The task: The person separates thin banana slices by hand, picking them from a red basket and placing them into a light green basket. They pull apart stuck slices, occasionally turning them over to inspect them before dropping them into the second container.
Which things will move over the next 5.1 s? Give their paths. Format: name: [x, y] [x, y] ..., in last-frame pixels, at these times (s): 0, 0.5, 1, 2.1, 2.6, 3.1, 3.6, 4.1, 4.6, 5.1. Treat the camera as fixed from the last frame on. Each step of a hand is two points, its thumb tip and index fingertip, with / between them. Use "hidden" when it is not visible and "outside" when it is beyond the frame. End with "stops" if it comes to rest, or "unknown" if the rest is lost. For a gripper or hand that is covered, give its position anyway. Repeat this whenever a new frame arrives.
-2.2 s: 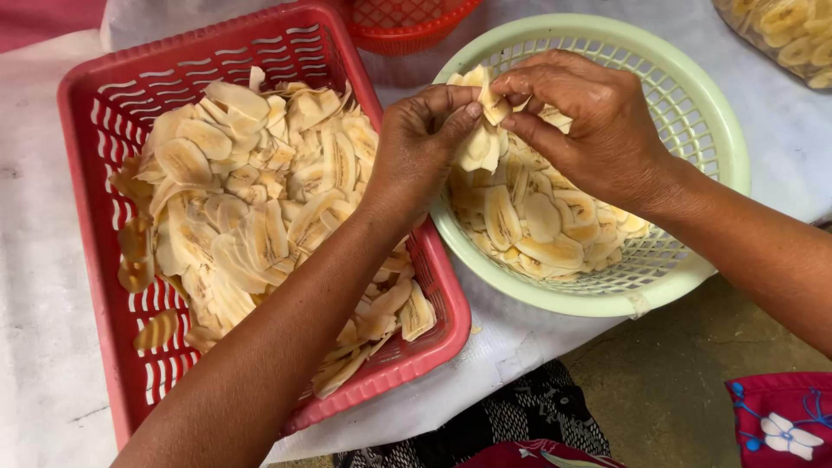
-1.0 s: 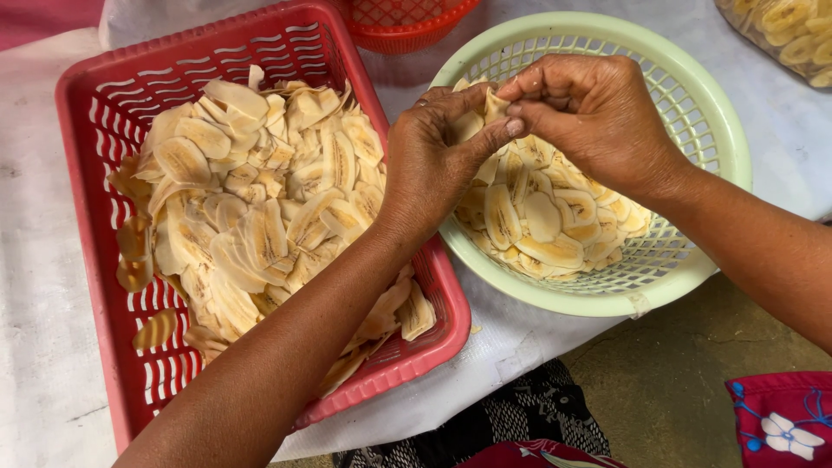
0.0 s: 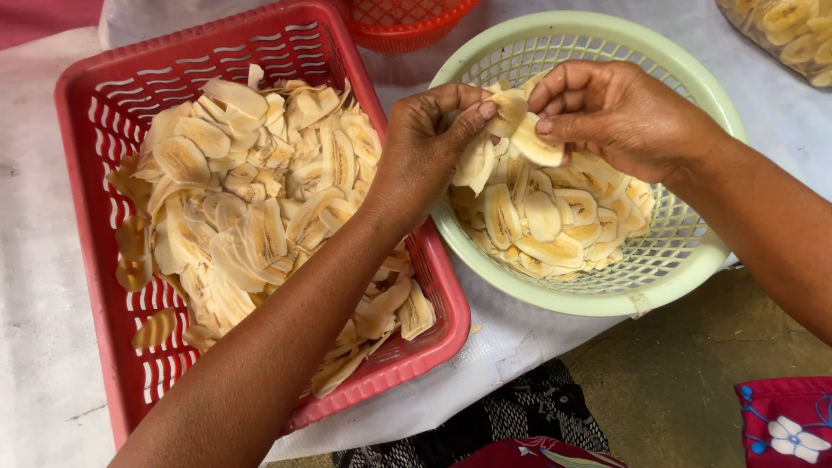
bunch of banana slices: [484, 137] [481, 146] [470, 130] [482, 115] [476, 136] [480, 138] [484, 144] [485, 146] [498, 92] [473, 92]
thin oval banana slice: [536, 140] [547, 168] stops
thin oval banana slice: [507, 112] [510, 136] [516, 183] [518, 198] stops
thin oval banana slice: hidden hidden hidden hidden [516, 92] [523, 111] [543, 123] [544, 100] hidden hidden
left hand: [491, 107]/[500, 109] [496, 118]/[499, 123] [464, 86]/[474, 82] [475, 141]/[443, 50] [502, 116]/[485, 82] [501, 124]/[494, 90] [500, 151]/[498, 116] [481, 124]/[502, 86] [497, 114]/[467, 34] [479, 103]/[452, 46]
right hand: [539, 125]/[528, 110] [541, 136]/[521, 122] [530, 177]/[525, 170] [523, 123]/[509, 108] [543, 78]/[538, 73] [546, 107]/[529, 98] [562, 114]/[552, 109] [571, 106]/[561, 89] [550, 120]/[550, 96] [564, 127]/[552, 118]

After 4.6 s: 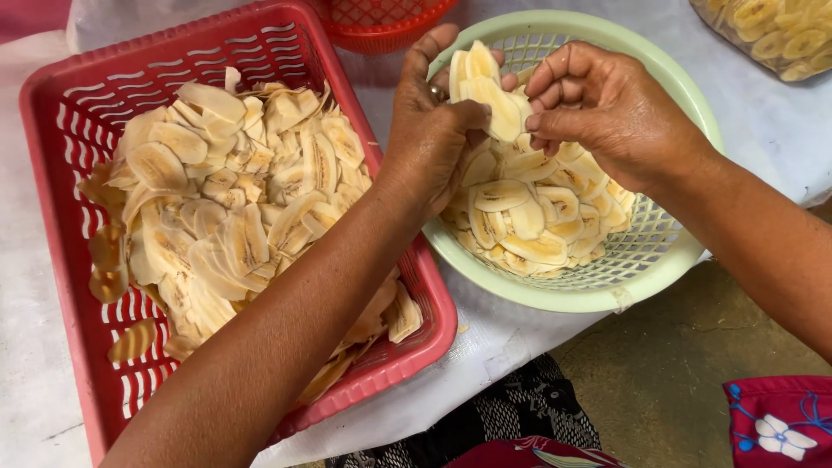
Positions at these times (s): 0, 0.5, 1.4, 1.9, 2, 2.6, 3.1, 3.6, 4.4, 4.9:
bunch of banana slices: [482, 91] [458, 91] [475, 90] [476, 85] [476, 81] [452, 60] [440, 58] [441, 86] [432, 62] [427, 60]
thin oval banana slice: hidden hidden [494, 102] [501, 103] [501, 94] [499, 104] [479, 136] hidden hidden hidden
thin oval banana slice: hidden hidden hidden hidden hidden hidden hidden [494, 72] [487, 116] hidden
thin oval banana slice: hidden hidden hidden hidden hidden hidden hidden hidden [449, 76] [467, 76]
left hand: [482, 113]/[450, 34] [464, 102]/[436, 45] [474, 100]/[438, 42] [497, 107]/[461, 39] [503, 105]/[478, 50] [469, 72]/[461, 54] [440, 89]/[437, 21] [439, 96]/[436, 36] [426, 80]/[417, 30] [454, 71]/[435, 34]
right hand: [534, 119]/[534, 95] [548, 125]/[537, 117] [509, 148]/[512, 99] [501, 149]/[518, 100] [510, 131]/[524, 98] [515, 99]/[516, 96] [479, 132]/[475, 133] [510, 63]/[513, 52] [502, 95]/[488, 84] [505, 84]/[501, 64]

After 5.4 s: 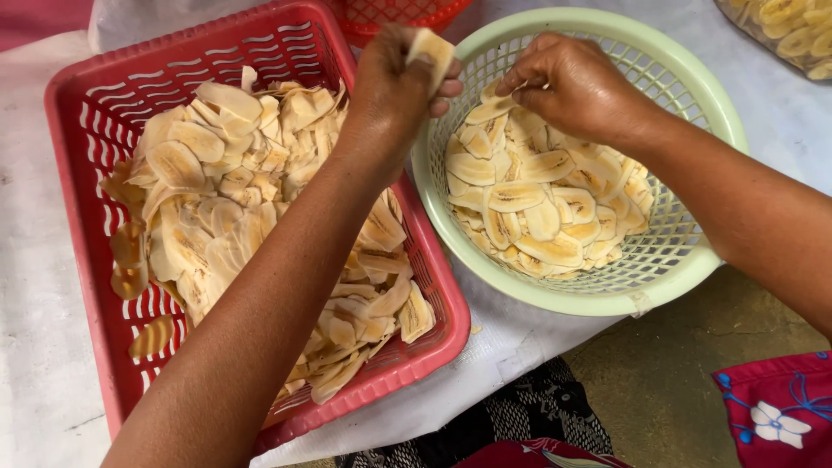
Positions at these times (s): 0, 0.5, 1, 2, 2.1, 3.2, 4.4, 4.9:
bunch of banana slices: [430, 56] [477, 94] [502, 74] [495, 69] [494, 70] hidden hidden hidden
bunch of banana slices: hidden hidden hidden hidden hidden [363, 217] [387, 259] [322, 190]
left hand: [426, 53]/[428, 38] [485, 97]/[476, 59] [469, 78]/[464, 50] [485, 79]/[481, 69] [485, 79]/[481, 72] [343, 139]/[348, 110] [400, 276]/[411, 254] [331, 197]/[346, 163]
right hand: [507, 98]/[499, 93] [505, 86]/[504, 72] [533, 65]/[532, 54] [531, 86]/[515, 78] [532, 88]/[518, 81] [592, 173]/[584, 157] [586, 230]/[586, 218] [584, 231]/[581, 218]

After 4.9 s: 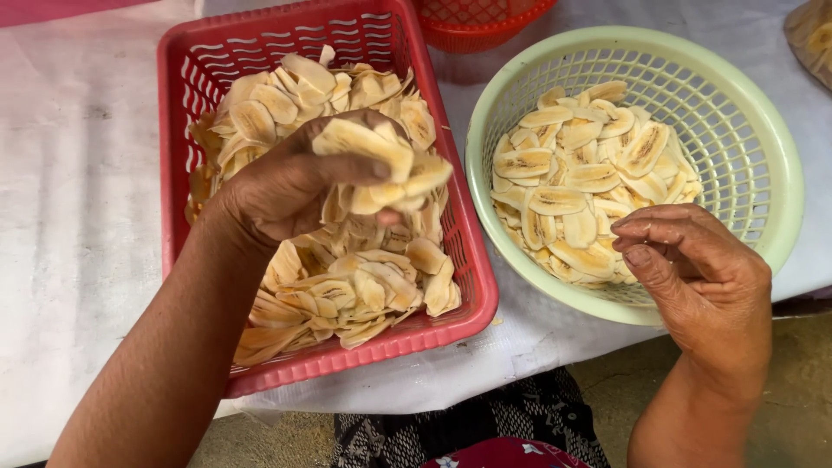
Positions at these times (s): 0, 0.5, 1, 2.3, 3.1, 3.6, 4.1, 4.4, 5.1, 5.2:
bunch of banana slices: [381, 165] [505, 146] [565, 99] [543, 86] [512, 73] [536, 96] [505, 70] [505, 69] [521, 83] [524, 88]
thin oval banana slice: hidden [559, 143] [622, 81] hidden hidden hidden hidden hidden hidden hidden
thin oval banana slice: hidden hidden hidden hidden hidden [579, 84] [585, 83] [539, 121] hidden hidden
thin oval banana slice: hidden hidden hidden hidden [497, 51] [525, 76] [497, 46] [502, 47] [526, 62] [528, 67]
left hand: [388, 173]/[405, 144] [516, 148]/[521, 111] [562, 86]/[576, 64] [546, 61]/[555, 49] [515, 55]/[505, 43] [552, 79]/[539, 70] [526, 47]/[517, 41] [531, 50]/[506, 35] [554, 70]/[529, 58] [559, 74]/[537, 64]
right hand: [629, 250]/[629, 235] [607, 174]/[620, 122] [670, 49]/[668, 43] [585, 119]/[601, 80] [606, 94]/[610, 90] [612, 77]/[600, 63] [612, 76]/[611, 62] [559, 113]/[552, 101] [582, 63]/[571, 49] [576, 65]/[574, 50]

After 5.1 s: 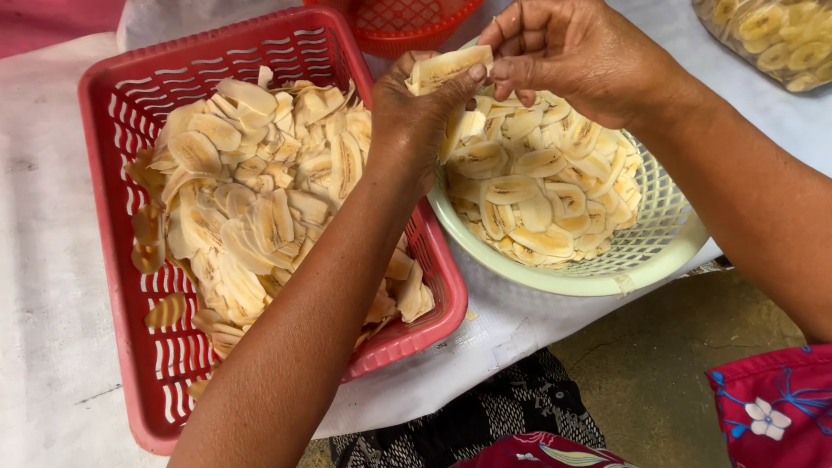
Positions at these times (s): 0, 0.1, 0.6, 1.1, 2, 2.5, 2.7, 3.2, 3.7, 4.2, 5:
bunch of banana slices: [451, 88] [455, 93] [461, 109] [446, 112] [461, 104] [456, 93] [444, 102] [468, 100] [458, 100] [475, 131] [478, 126]
thin oval banana slice: [452, 68] [455, 72] [464, 84] [516, 73] hidden hidden hidden hidden hidden hidden hidden
thin oval banana slice: hidden hidden hidden hidden [482, 105] [481, 83] [509, 59] [521, 60] [596, 138] hidden hidden
thin oval banana slice: hidden hidden hidden hidden hidden hidden hidden [488, 95] [481, 92] [537, 121] hidden
left hand: [480, 73]/[456, 64] [485, 76]/[463, 68] [493, 94]/[468, 76] [486, 78]/[464, 70] [462, 101]/[452, 34] [460, 105]/[440, 38] [474, 96]/[447, 39] [481, 87]/[484, 78] [468, 97]/[464, 90] [518, 129]/[515, 122] [458, 94]/[498, 42]
right hand: [504, 64]/[492, 52] [498, 66]/[494, 52] [516, 63]/[509, 52] [536, 61]/[533, 61] [512, 88]/[511, 52] [511, 78]/[511, 74] [548, 46]/[539, 47] [558, 52]/[554, 49] [605, 136]/[595, 128] [568, 124]/[561, 108] [594, 101]/[584, 82]

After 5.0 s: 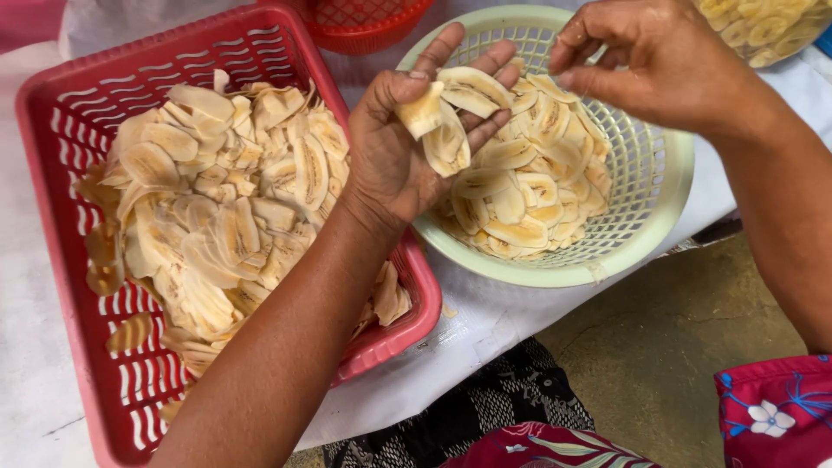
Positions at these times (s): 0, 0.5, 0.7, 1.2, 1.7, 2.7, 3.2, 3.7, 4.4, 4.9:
bunch of banana slices: [447, 114] [450, 120] [455, 124] [445, 132] [437, 124] [452, 149] [434, 142] [434, 149] [436, 153] [441, 132]
thin oval banana slice: [474, 90] [480, 97] [486, 103] [551, 110] [589, 136] hidden hidden hidden hidden hidden
thin oval banana slice: [420, 112] [426, 111] [433, 116] [440, 115] [430, 109] [451, 143] [591, 104] [595, 130] [585, 128] hidden
left hand: [422, 80]/[463, 24] [419, 81]/[470, 39] [430, 90]/[479, 44] [449, 94]/[451, 38] [435, 82]/[443, 30] [393, 57]/[462, 54] [473, 85]/[474, 87] [472, 84]/[474, 89] [472, 88]/[474, 90] [338, 47]/[460, 28]
right hand: [564, 83]/[554, 64] [516, 111]/[507, 88] [520, 103]/[513, 86] [558, 120]/[545, 107] [599, 143]/[581, 116] [462, 160]/[458, 120] [615, 94]/[597, 87] [619, 118]/[593, 110] [594, 119]/[574, 106] [566, 97]/[567, 70]

